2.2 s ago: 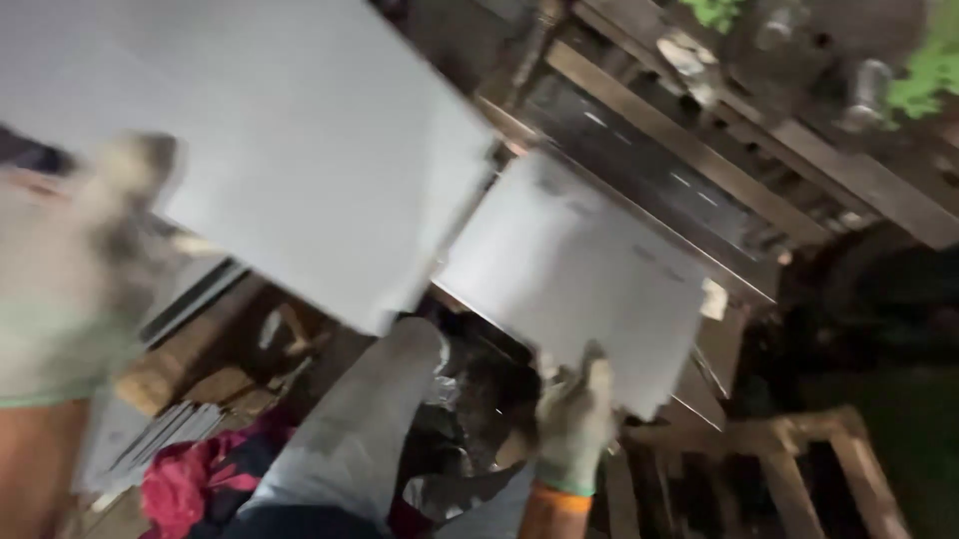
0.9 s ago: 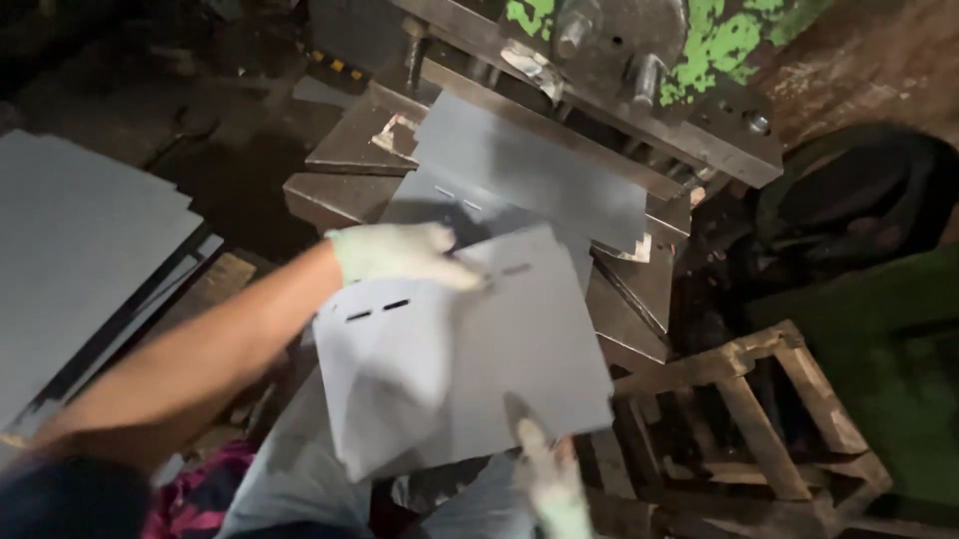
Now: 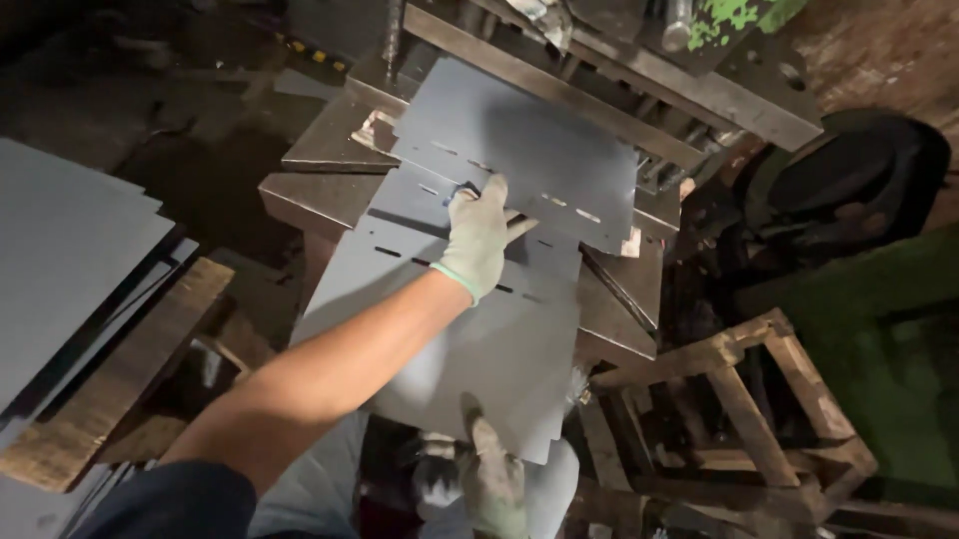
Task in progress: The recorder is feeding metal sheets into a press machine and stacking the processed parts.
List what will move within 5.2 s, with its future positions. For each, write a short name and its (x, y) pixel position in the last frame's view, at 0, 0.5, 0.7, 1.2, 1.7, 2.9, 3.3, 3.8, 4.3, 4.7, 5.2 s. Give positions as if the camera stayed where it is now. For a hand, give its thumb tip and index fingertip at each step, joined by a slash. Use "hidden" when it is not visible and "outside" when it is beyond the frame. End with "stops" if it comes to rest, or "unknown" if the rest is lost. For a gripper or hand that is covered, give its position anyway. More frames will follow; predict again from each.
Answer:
grey metal sheet: (517, 159) (506, 158) (516, 162) (553, 159) (441, 270) (428, 259) (428, 259) (428, 259) hidden hidden hidden
grey metal sheet: (442, 337) (436, 359) (440, 353) (373, 231) (476, 153) (505, 153) (460, 164) (472, 186) (374, 270) (462, 299) (462, 299)
grey metal sheet: (60, 262) (60, 262) (60, 262) (60, 262) (60, 262) (60, 262) (60, 262) outside outside (439, 191) (516, 162)
left hand: (500, 178)/(494, 179) (491, 171)/(483, 179) (488, 169)/(486, 181) (304, 198)/(324, 221) (463, 168)/(460, 172) (500, 173)/(494, 181) (480, 168)/(484, 174) (99, 316)/(5, 301) outside (397, 196)/(392, 218) (485, 178)/(479, 191)
right hand: (482, 417)/(472, 391) (469, 433)/(462, 404) (494, 428)/(491, 396) (549, 219)/(523, 210) (478, 340)/(459, 331) (476, 338)/(450, 339) (541, 226)/(515, 209) (530, 247)/(516, 239) (480, 341)/(477, 320) (483, 365)/(467, 345) (478, 359)/(466, 342)

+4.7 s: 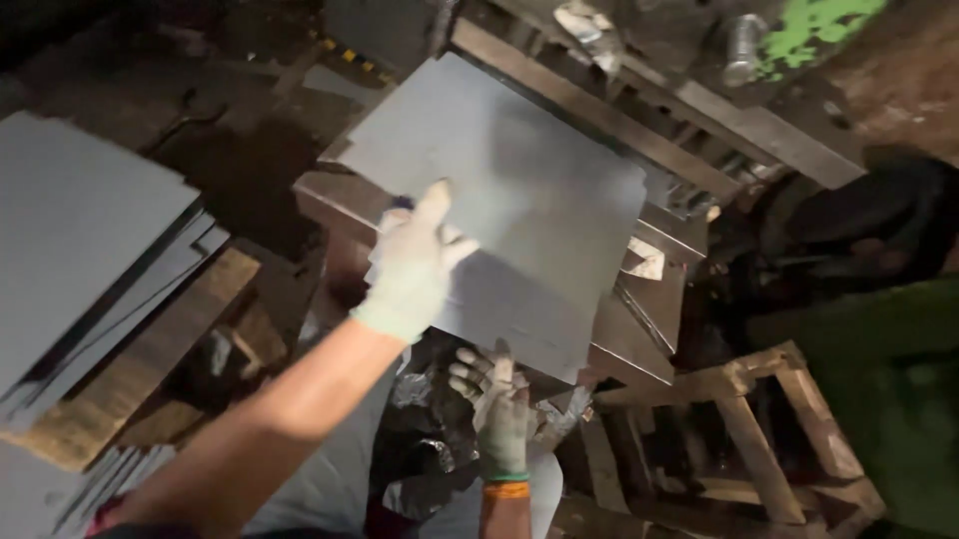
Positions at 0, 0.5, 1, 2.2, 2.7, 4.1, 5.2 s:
grey metal sheet: (494, 187) (567, 162) (564, 175) (509, 322) (493, 337) (512, 187) (565, 182)
grey metal sheet: (78, 240) (78, 240) (78, 240) (204, 168) (562, 169) (523, 323) (476, 358)
left hand: (440, 187)/(433, 209) (528, 175)/(520, 187) (538, 172)/(532, 178) (153, 167)/(189, 177) (538, 176)/(526, 188) (467, 185)/(463, 187) (484, 276)/(466, 276)
right hand: (508, 362)/(493, 340) (503, 355)/(491, 337) (592, 277)/(565, 256) (531, 378)/(521, 348) (510, 419)/(506, 396) (545, 359)/(524, 342) (560, 416)/(555, 387)

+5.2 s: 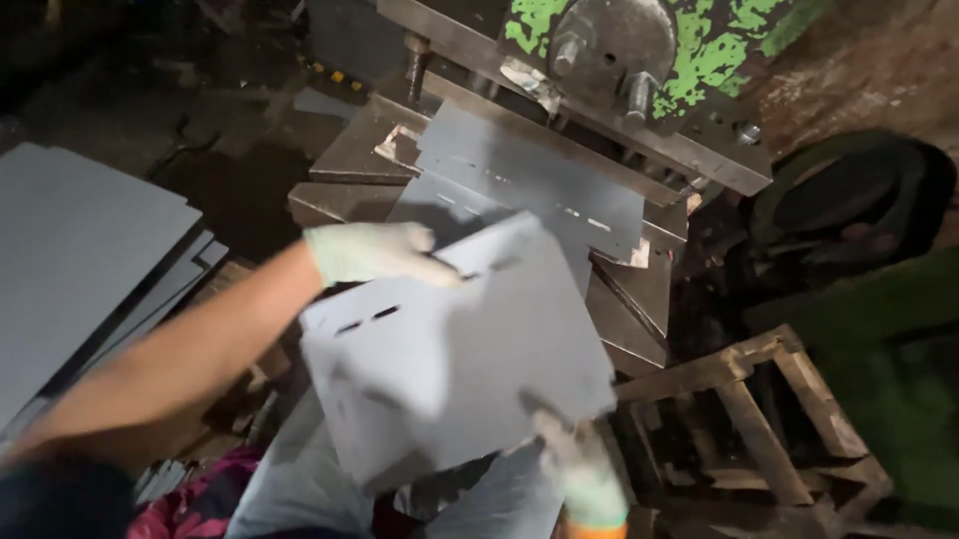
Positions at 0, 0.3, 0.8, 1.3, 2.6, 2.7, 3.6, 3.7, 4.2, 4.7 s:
grey metal sheet: (532, 183) (568, 185) (469, 285) (481, 278) hidden hidden hidden hidden hidden hidden
grey metal sheet: (457, 352) (416, 243) (526, 174) (543, 179) (460, 282) (460, 285) (482, 294) stops
grey metal sheet: (75, 262) (75, 262) (75, 262) (75, 262) outside (1, 192) (536, 189) (541, 194) (532, 205) (549, 183)
grey metal sheet: hidden hidden hidden hidden hidden hidden (109, 270) (109, 270) (109, 270) outside
left hand: (461, 268)/(446, 272) (352, 212)/(371, 221) (513, 192)/(505, 198) (530, 199)/(521, 205) (41, 275)/(9, 256) (35, 224)/(28, 217) (500, 194)/(495, 205) (503, 194)/(493, 208) (497, 203)/(494, 204) (148, 297)/(78, 286)
right hand: (539, 407)/(534, 382) (570, 243)/(539, 242) (508, 360)/(489, 342) (499, 344)/(483, 334) (511, 339)/(502, 325) (509, 343)/(504, 322) (506, 365)/(488, 348) (503, 370)/(486, 350) (562, 309)/(535, 291) (568, 218)/(547, 205)

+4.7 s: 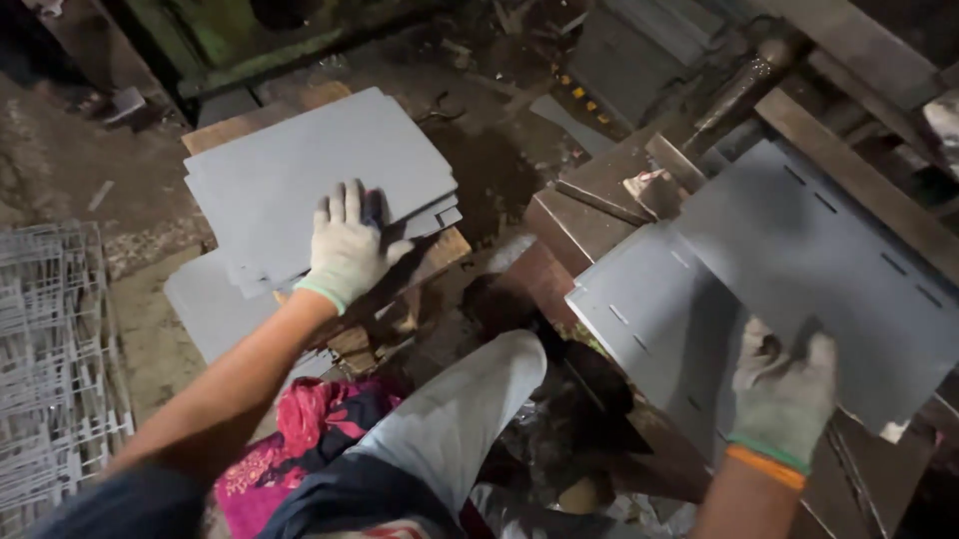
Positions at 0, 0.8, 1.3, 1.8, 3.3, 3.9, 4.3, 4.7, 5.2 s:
grey metal sheet: (821, 284) (686, 392) (668, 406) (650, 420) (659, 341) (830, 302) (823, 297) (800, 307) (846, 315)
grey metal sheet: (318, 183) (304, 186) (348, 173) (762, 288) (859, 327) (647, 414) (628, 413) (626, 440) (694, 329)
left hand: (413, 241)/(376, 214) (389, 213)/(342, 169) (351, 206)/(347, 204) (697, 273)/(676, 277) (607, 282)/(610, 293) (797, 314)/(771, 309) (793, 312)/(765, 310) (736, 358)/(696, 348) (615, 261)/(617, 279)
right hand: (829, 332)/(805, 307) (673, 450)/(662, 422) unknown

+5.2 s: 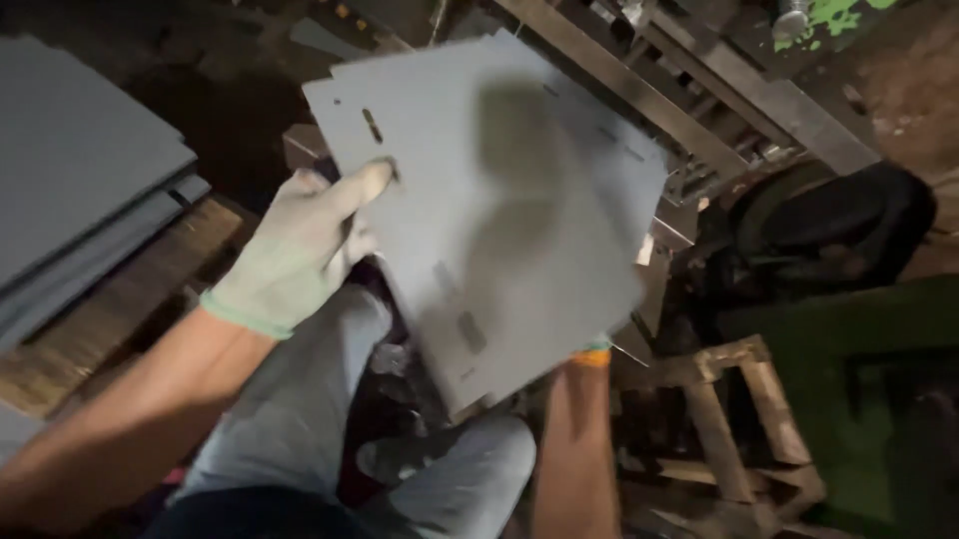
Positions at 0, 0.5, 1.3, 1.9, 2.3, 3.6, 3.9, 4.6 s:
grey metal sheet: (607, 165) (503, 277) (439, 220) (439, 220) hidden hidden hidden hidden
grey metal sheet: (479, 217) (581, 159) (579, 170) (496, 219) (520, 333) (443, 240) stops
grey metal sheet: (72, 157) (72, 157) (72, 157) outside (446, 181) (581, 169) (549, 145) (481, 326)
grey metal sheet: hidden hidden hidden hidden outside outside outside (531, 164)
left hand: (388, 172)/(400, 191) (543, 162)/(535, 168) (506, 168)/(504, 174) (34, 269)/(2, 235) (364, 201)/(370, 191) (309, 183)/(254, 176) (93, 275)/(47, 226) (495, 175)/(488, 184)
right hand: (569, 250)/(557, 234) (534, 356)/(523, 344) (601, 241)/(579, 218) (543, 278)/(533, 260) (508, 351)/(512, 328) (633, 206)/(597, 188) (586, 191)/(567, 181) (500, 399)/(495, 382)

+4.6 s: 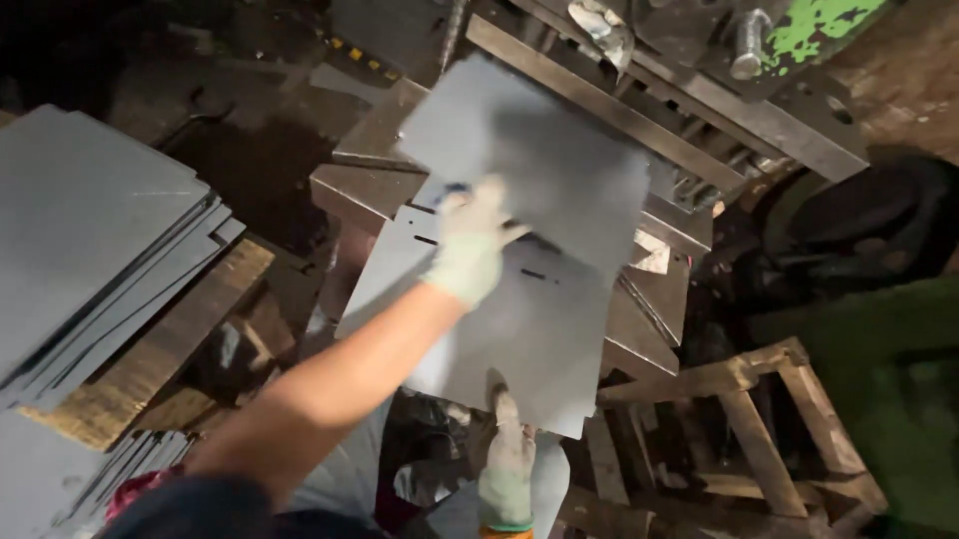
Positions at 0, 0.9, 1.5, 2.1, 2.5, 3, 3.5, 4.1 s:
grey metal sheet: (479, 322) (484, 359) (482, 209) (568, 157) (568, 175) (618, 172) (499, 279) (495, 267)
grey metal sheet: (524, 168) (569, 177) (611, 169) (496, 300) (507, 328) (468, 264) (569, 169) (563, 177)
left hand: (491, 180)/(485, 190) (539, 180)/(526, 190) (414, 195)/(432, 190) (567, 185)/(555, 192) (560, 192)/(547, 194) (398, 258)/(424, 238) (553, 183)/(539, 187) (553, 185)/(544, 192)
right hand: (505, 399)/(500, 382) (524, 441)/(531, 414) (578, 266)/(559, 255) (492, 373)/(521, 352) (534, 409)/(529, 386) (628, 243)/(585, 226) (532, 359)/(515, 337) (535, 342)/(506, 338)

